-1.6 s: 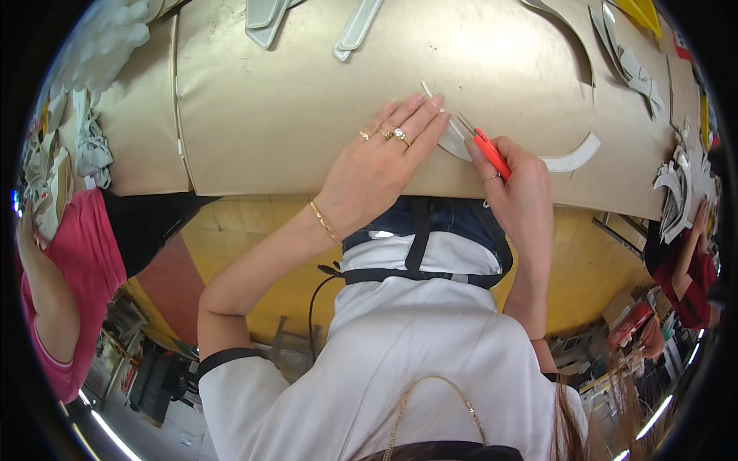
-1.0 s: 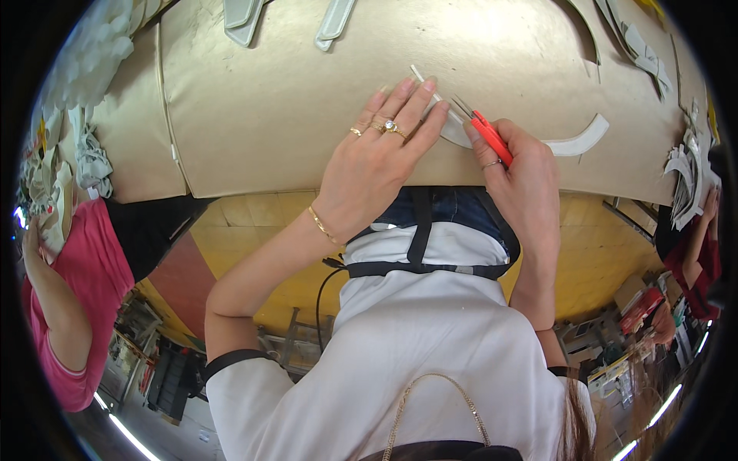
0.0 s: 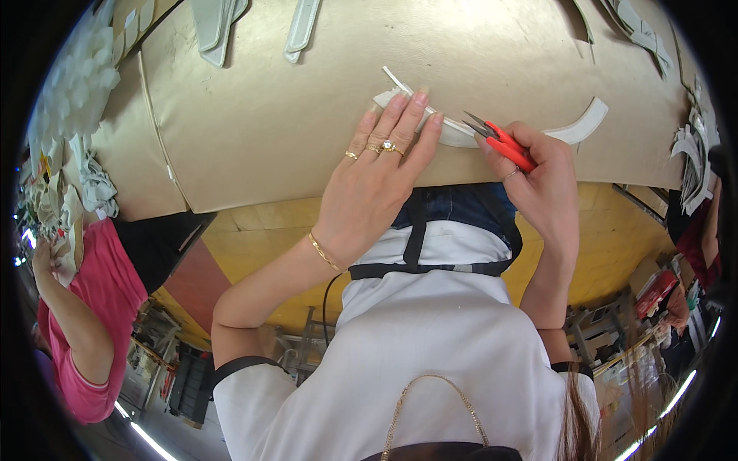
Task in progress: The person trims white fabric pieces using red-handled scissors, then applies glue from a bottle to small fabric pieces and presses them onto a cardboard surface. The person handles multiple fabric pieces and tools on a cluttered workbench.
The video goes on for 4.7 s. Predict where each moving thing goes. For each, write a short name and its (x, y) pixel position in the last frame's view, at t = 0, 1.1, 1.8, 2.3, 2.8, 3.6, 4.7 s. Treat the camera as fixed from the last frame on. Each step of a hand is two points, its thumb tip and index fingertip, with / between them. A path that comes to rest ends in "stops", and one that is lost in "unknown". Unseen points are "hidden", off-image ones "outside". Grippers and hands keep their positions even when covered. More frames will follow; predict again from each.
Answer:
red-handled thread snips: (503, 142) (504, 133) (519, 133) (517, 132) (513, 123) (452, 145) (475, 161)
curved white fabric piece: (496, 141) (496, 141) (496, 141) (496, 141) (501, 138) (401, 140) (408, 142)
left hand: (388, 159)/(440, 115) (405, 170)/(459, 130) (414, 170)/(463, 131) (432, 169)/(481, 132) (445, 146)/(472, 131) (387, 174)/(397, 126) (376, 172)/(406, 129)
right hand: (494, 155)/(497, 149) (487, 137)/(498, 143) (508, 140)/(520, 147) (508, 139)/(519, 141) (508, 135)/(518, 138) (442, 152)/(453, 152) (466, 166)/(474, 167)

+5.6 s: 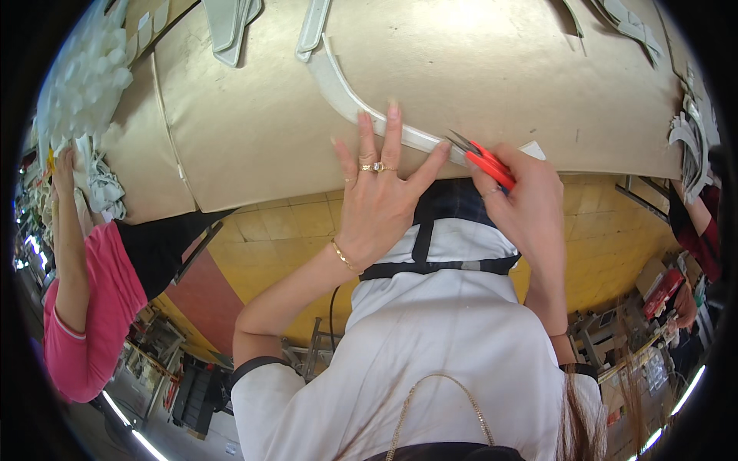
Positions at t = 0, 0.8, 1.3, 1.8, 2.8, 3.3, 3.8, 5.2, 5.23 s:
red-handled thread snips: (484, 161) (531, 169) (505, 176) (510, 168) (519, 185) (515, 184) (513, 180) (519, 166) (519, 166)
curved white fabric piece: (414, 138) (414, 138) (394, 141) stops
left hand: (400, 177)/(447, 146) (419, 178)/(464, 151) (406, 188)/(437, 159) (445, 203)/(441, 151) (456, 221)/(459, 168) (461, 213)/(428, 151) (458, 209)/(432, 152) (469, 221)/(459, 170) (470, 221)/(459, 171)
right hand: (479, 165)/(492, 168) (521, 172)/(529, 175) (493, 182)/(503, 180) (502, 178)/(510, 173) (507, 190)/(509, 181) (509, 191)/(512, 183) (506, 187)/(513, 181) (512, 175)/(517, 164) (512, 175)/(517, 164)

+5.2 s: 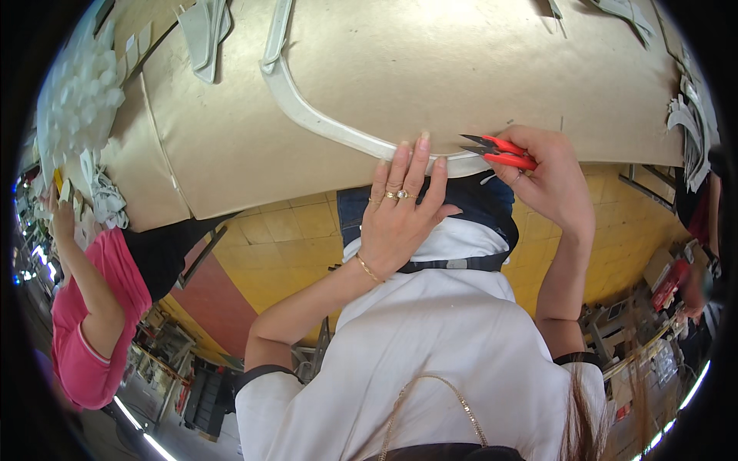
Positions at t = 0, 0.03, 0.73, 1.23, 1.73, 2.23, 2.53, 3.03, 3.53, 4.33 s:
red-handled thread snips: (502, 152) (502, 152) (497, 139) (502, 132) (499, 129) (503, 121) (503, 121) (501, 117) (614, 51) (525, 153)
thin white piping strip: hidden hidden hidden hidden hidden hidden hidden hidden (585, 60) (565, 63)
left hand: (456, 211)/(440, 160) (457, 211)/(440, 160) (476, 202)/(453, 148) (479, 202)/(460, 145) (473, 204)/(454, 148) (468, 191)/(459, 142) (473, 190)/(459, 142) (484, 179)/(468, 137) (477, 177)/(472, 132) (478, 169)/(481, 132)
right hand: (495, 162)/(500, 150) (495, 162)/(500, 151) (491, 147)/(499, 138) (498, 143)/(505, 133) (497, 138)/(504, 128) (498, 133)/(510, 121) (498, 132)/(511, 125) (498, 128)/(513, 120) (597, 55)/(617, 62) (518, 156)/(536, 137)

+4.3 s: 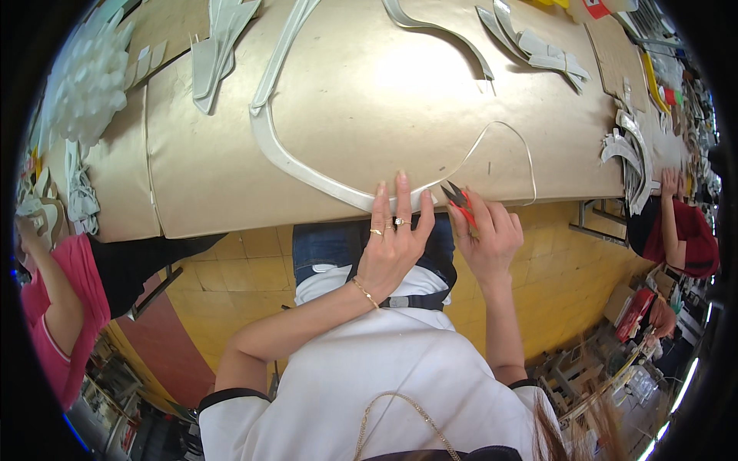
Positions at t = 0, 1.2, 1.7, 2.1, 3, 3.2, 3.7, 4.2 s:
red-handled thread snips: (460, 203) (487, 162) (645, 330) (522, 258) (426, 220) (417, 215) (396, 183) (394, 179)
curved white fabric piece: (325, 184) (329, 185) (427, 146) (427, 171) (435, 176) stops
thin white piping strip: (496, 122) (511, 139) (569, 286) (463, 269) (387, 219) (373, 209) (354, 166) (351, 165)
left hand: (420, 222)/(421, 188) (385, 245)/(373, 191) (499, 210)/(483, 147) (414, 200)/(384, 139) (384, 212)/(392, 201) (368, 201)/(373, 198) (338, 157)/(333, 152) (340, 155)/(334, 149)
right hand: (454, 207)/(469, 188) (497, 171)/(493, 155) (632, 367)/(632, 358) (502, 277)/(503, 270) (402, 229)/(399, 219) (392, 222)/(392, 214) (380, 184)/(390, 190) (380, 182)/(391, 190)

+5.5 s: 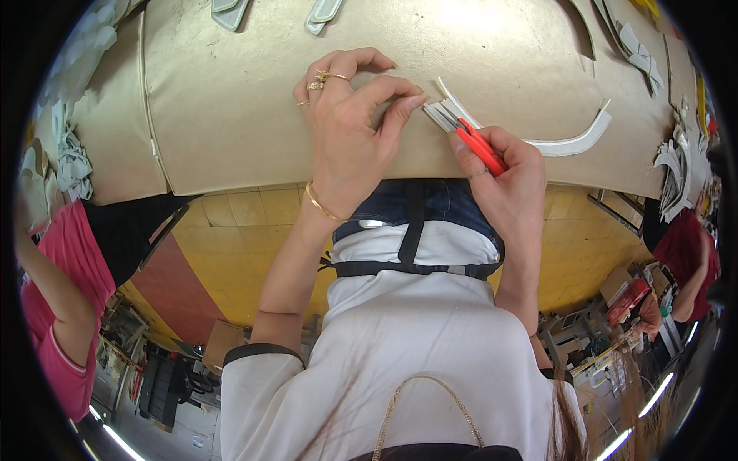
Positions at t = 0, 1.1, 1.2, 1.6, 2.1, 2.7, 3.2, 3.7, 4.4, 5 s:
red-handled thread snips: (476, 143) (475, 139) (475, 139) (474, 136) (472, 137) (472, 131) (497, 150) (491, 144) (476, 145) (460, 125)
thin white piping strip: (439, 120) (438, 117) (438, 117) (434, 113) (435, 113) (435, 107) (460, 136) (461, 136) hidden hidden
left hand: (414, 100)/(411, 96) (416, 98)/(407, 93) (416, 99)/(408, 93) (402, 119)/(414, 98) (414, 133)/(415, 91) (410, 162)/(437, 123) (403, 161)/(443, 118) (408, 160)/(448, 129) (431, 173)/(440, 136) (433, 156)/(431, 122)
right hand: (461, 146)/(466, 148) (461, 139)/(467, 149) (462, 139)/(467, 149) (460, 138)/(469, 149) (461, 139)/(467, 148) (458, 132)/(465, 142) (480, 147)/(485, 154) (478, 145)/(485, 155) (479, 156)/(486, 152) (459, 146)/(470, 139)

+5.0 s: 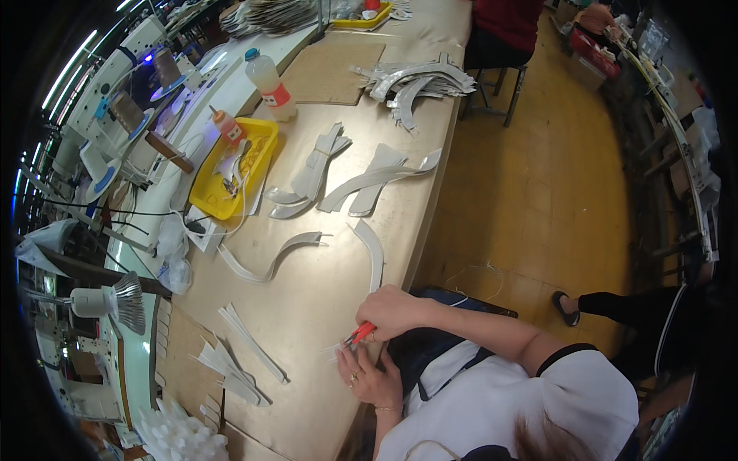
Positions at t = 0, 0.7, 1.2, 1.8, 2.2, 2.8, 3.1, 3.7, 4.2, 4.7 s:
red-handled thread snips: (361, 333) (359, 342) (369, 334) (378, 317) (387, 337) (384, 317) (385, 317) (380, 317) (383, 301) (380, 303)
thin white piping strip: hidden hidden hidden (376, 333) (367, 347) (375, 336) (376, 335) (374, 337) (381, 321) (379, 332)
left hand: (381, 348)/(358, 345) (382, 353)/(360, 352) (390, 349)/(364, 350) (400, 339)/(370, 341) (393, 343)/(370, 342) (398, 341)/(371, 343) (398, 341)/(370, 341) (403, 335)/(377, 331) (412, 331)/(378, 328) (411, 318)/(382, 316)
right hand: (372, 338)/(374, 326) (371, 343)/(376, 331) (375, 332)/(380, 324) (383, 321)/(387, 312) (392, 340)/(386, 331) (387, 323)/(385, 315) (390, 320)/(386, 314) (384, 319)/(383, 312) (389, 302)/(385, 297) (385, 304)/(387, 295)

